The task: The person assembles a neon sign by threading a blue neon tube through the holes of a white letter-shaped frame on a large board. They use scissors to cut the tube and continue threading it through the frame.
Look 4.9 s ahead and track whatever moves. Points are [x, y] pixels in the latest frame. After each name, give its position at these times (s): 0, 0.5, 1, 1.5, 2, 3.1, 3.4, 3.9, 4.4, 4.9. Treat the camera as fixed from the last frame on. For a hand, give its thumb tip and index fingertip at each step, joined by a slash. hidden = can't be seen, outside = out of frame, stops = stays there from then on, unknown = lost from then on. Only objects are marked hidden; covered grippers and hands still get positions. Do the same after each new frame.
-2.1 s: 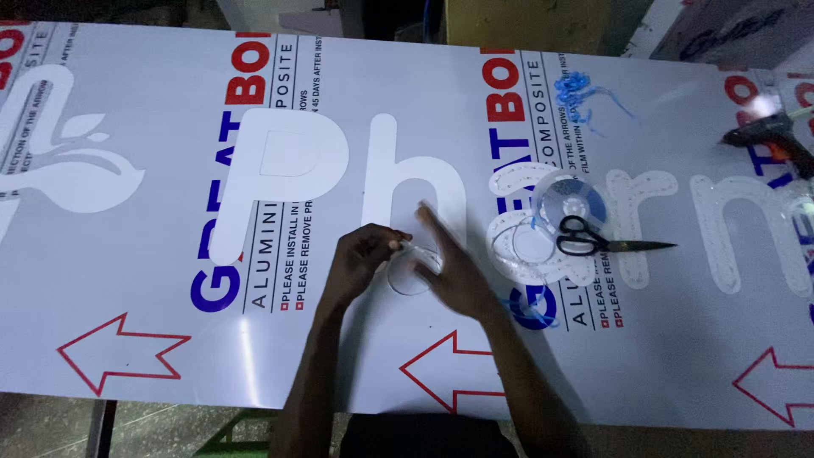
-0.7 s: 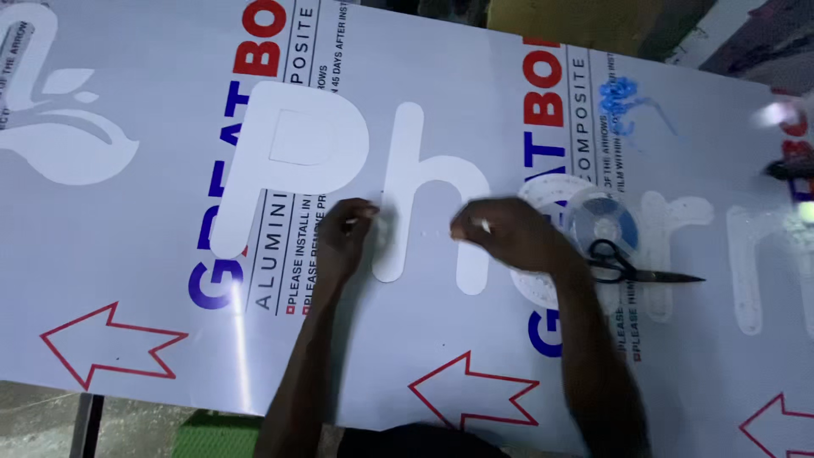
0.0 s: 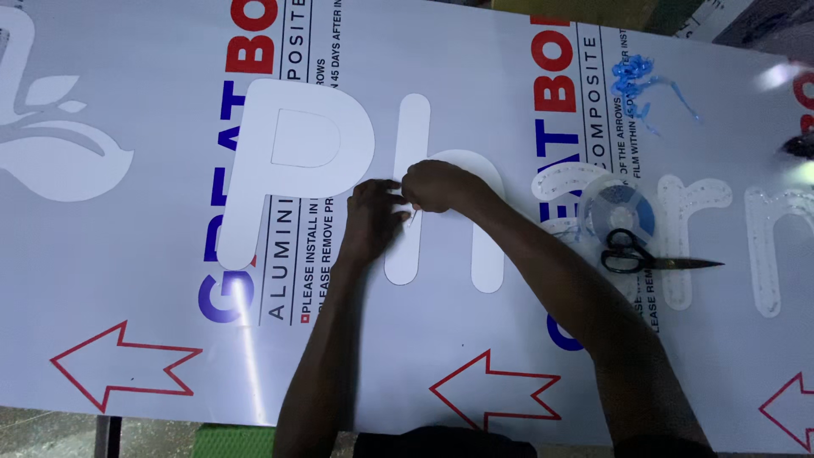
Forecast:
white LED strip: [413, 216] [412, 226] [414, 219] [413, 215] [421, 192] [418, 183] [418, 180] [422, 172] [432, 174] [434, 170]
left hand: [413, 212]/[409, 201] [410, 214]/[407, 209] [413, 219]/[407, 205] [419, 220]/[408, 196] [412, 224]/[406, 201] [417, 225]/[417, 216] [412, 220]/[414, 206] [417, 184]/[415, 181] stops
right hand: [412, 204]/[421, 203] [417, 213]/[414, 215] [408, 207]/[419, 205] [405, 208]/[412, 201] [423, 171]/[426, 158] [417, 167]/[417, 163] [419, 166]/[415, 163] [420, 162]/[418, 157] [440, 161]/[438, 155] [442, 170]/[434, 163]

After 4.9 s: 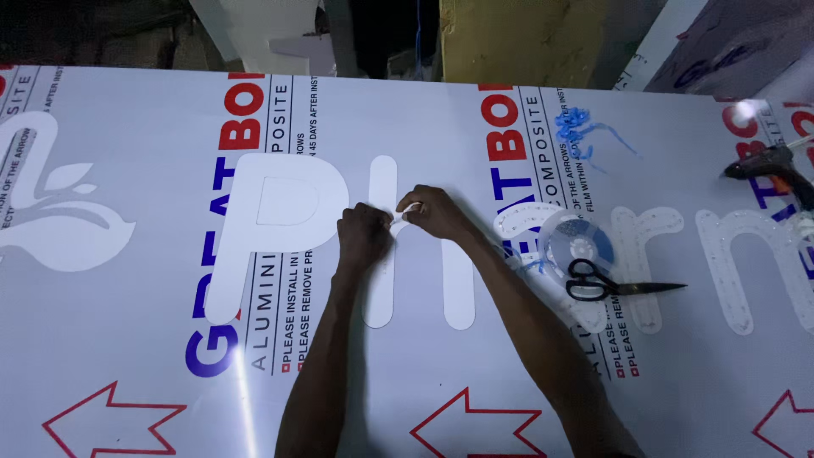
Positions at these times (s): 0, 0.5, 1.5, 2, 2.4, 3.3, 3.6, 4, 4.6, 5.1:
white LED strip: [399, 216] [394, 222] [406, 215] [416, 214] [434, 217] [445, 222] [446, 227] [447, 230] [450, 239] [450, 247]
left hand: [386, 228]/[390, 227] [384, 229]/[387, 223] [397, 248]/[397, 230] [425, 247]/[419, 220] [437, 238]/[424, 212] [442, 240]/[442, 219] [440, 240]/[447, 218] [439, 240]/[445, 220] [449, 229]/[442, 217] [452, 236]/[445, 216]
right hand: [406, 216]/[398, 211] [404, 208]/[404, 213] [421, 214]/[418, 215] [428, 214]/[421, 216] [445, 216]/[442, 220] [450, 226]/[447, 226] [448, 238]/[441, 231] [453, 242]/[451, 235] [452, 253]/[450, 248] [452, 265]/[449, 257]

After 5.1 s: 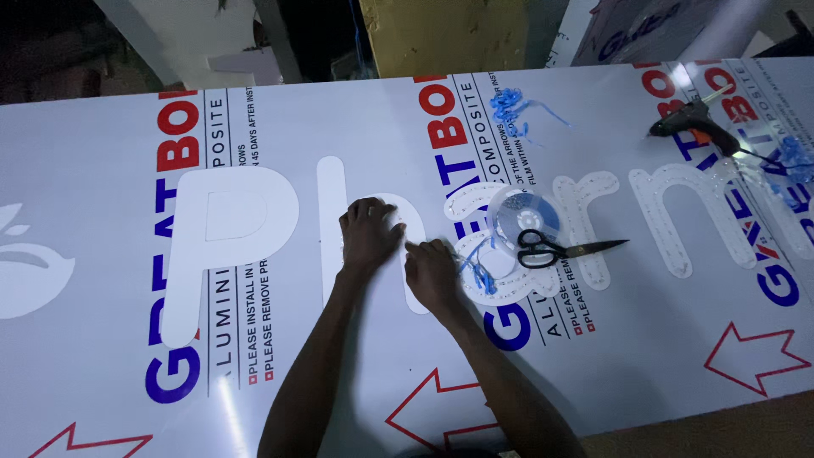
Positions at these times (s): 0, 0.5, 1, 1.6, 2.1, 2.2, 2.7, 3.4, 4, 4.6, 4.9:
white LED strip: [406, 238] [409, 245] [409, 250] [412, 255] [412, 258] [412, 260] [416, 282] [421, 298] [422, 306] [423, 302] [426, 299]
left hand: [407, 226]/[398, 209] [407, 228]/[398, 208] [411, 242]/[398, 212] [412, 246]/[406, 222] [414, 247]/[405, 221] [415, 252]/[406, 222] [418, 272]/[403, 238] [420, 286]/[417, 258] [419, 300]/[422, 297] [422, 299]/[423, 282] [422, 307]/[419, 298]
right hand: [409, 255]/[407, 248] [414, 266]/[409, 255] [412, 270]/[408, 257] [417, 272]/[411, 262] [412, 283]/[408, 268] [414, 284]/[409, 267] [416, 304]/[414, 288] [422, 312]/[421, 301] [428, 316]/[430, 314] [428, 301]/[434, 304] [427, 301]/[434, 295]

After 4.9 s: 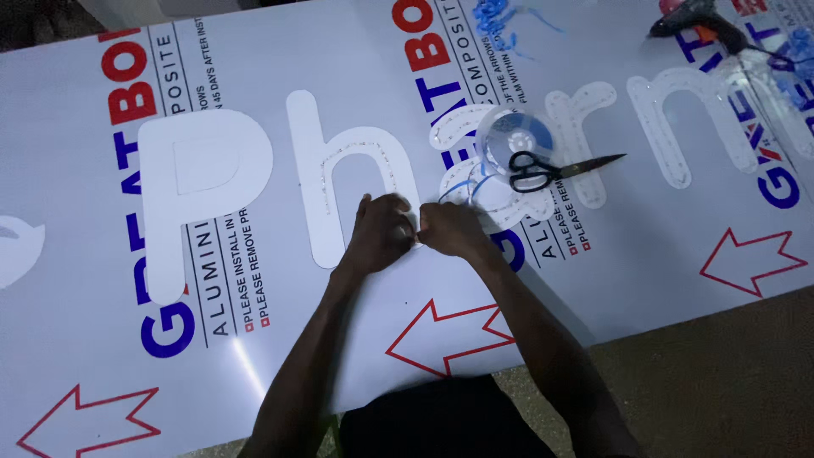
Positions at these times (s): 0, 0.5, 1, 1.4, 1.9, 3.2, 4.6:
white LED strip: [417, 234] [431, 233] [431, 233] [435, 233] [431, 226] [415, 206] [400, 187]
tangled blue backing tape: [464, 191] [463, 206] [562, 114] [469, 139] stops
left hand: [413, 242]/[409, 234] [415, 239]/[412, 225] [411, 245]/[420, 238] [418, 240]/[424, 235] [423, 244]/[418, 239] [417, 248]/[423, 235] [397, 179]/[397, 174]
right hand: [418, 235]/[425, 229] [448, 229]/[447, 225] [565, 123]/[554, 131] [443, 230]/[439, 196] [436, 216]/[439, 213] [406, 182]/[415, 181] [382, 149]/[381, 150]

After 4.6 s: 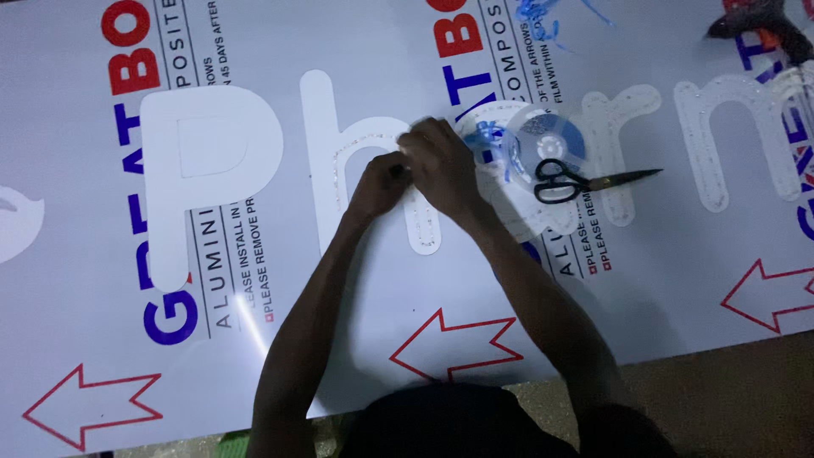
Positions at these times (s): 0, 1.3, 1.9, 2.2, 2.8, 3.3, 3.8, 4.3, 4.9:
white LED strip: [416, 184] [418, 144] [410, 133] [401, 117] [393, 124] [403, 122] stops
clear and blue plastic spool: [548, 146] [548, 146] [548, 146] [548, 146] [487, 110] [428, 69] stops
tangled blue backing tape: [491, 137] [479, 126] [469, 124] [426, 81] [171, 21] [256, 40] stops
left hand: [413, 173]/[414, 168] [418, 123]/[405, 120] [411, 116]/[398, 112] [377, 77]/[372, 68] [125, 24]/[143, 20] [381, 131]/[387, 110] [369, 117]/[375, 89] [381, 115]/[388, 109] [372, 126]/[382, 120]
right hand: [401, 147]/[400, 147] [405, 203]/[415, 165] [396, 178]/[411, 145] [396, 178]/[412, 143] [402, 173]/[412, 139] [399, 172]/[413, 139] [401, 170]/[414, 137] [401, 163]/[412, 133] [400, 162]/[407, 130]

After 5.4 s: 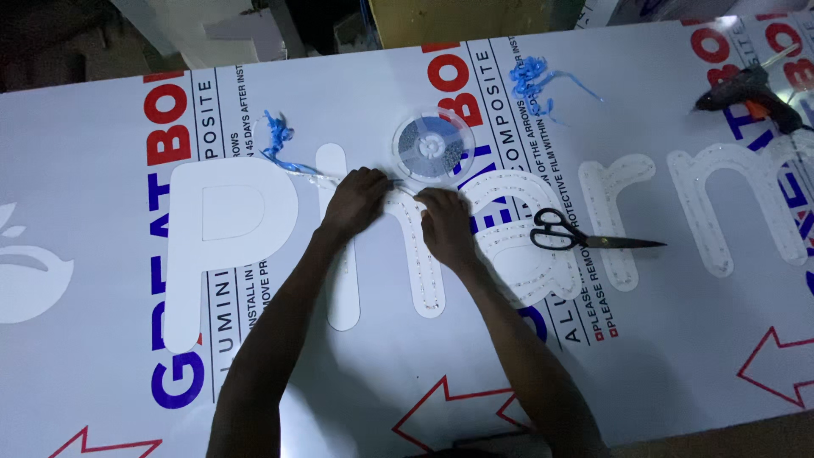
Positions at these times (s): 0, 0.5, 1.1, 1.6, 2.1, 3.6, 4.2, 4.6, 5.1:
white LED strip: [404, 190] [405, 190] [401, 189] [393, 188] [376, 193] [335, 213] [253, 245] [246, 273] [254, 270]
clear and blue plastic spool: [432, 146] [432, 146] [432, 146] [432, 146] [432, 146] [432, 146] [432, 146] [341, 148] [219, 186]
tangled blue backing tape: [276, 134] [276, 134] [276, 134] [276, 134] [276, 134] [260, 236] [81, 302] [34, 405] [92, 397]
left hand: [381, 194]/[389, 189] [381, 192]/[386, 187] [378, 194]/[387, 189] [378, 196]/[386, 190] [349, 209]/[359, 199] [296, 242]/[298, 232] [122, 291]/[112, 286] [33, 383]/[34, 378] [153, 399]/[102, 362]
right hand: [423, 211]/[413, 194] [426, 214]/[412, 197] [424, 222]/[409, 200] [420, 222]/[400, 198] [417, 216]/[395, 196] [389, 209]/[367, 196] [358, 214]/[336, 202] [337, 191]/[317, 172] [219, 204]/[208, 202]

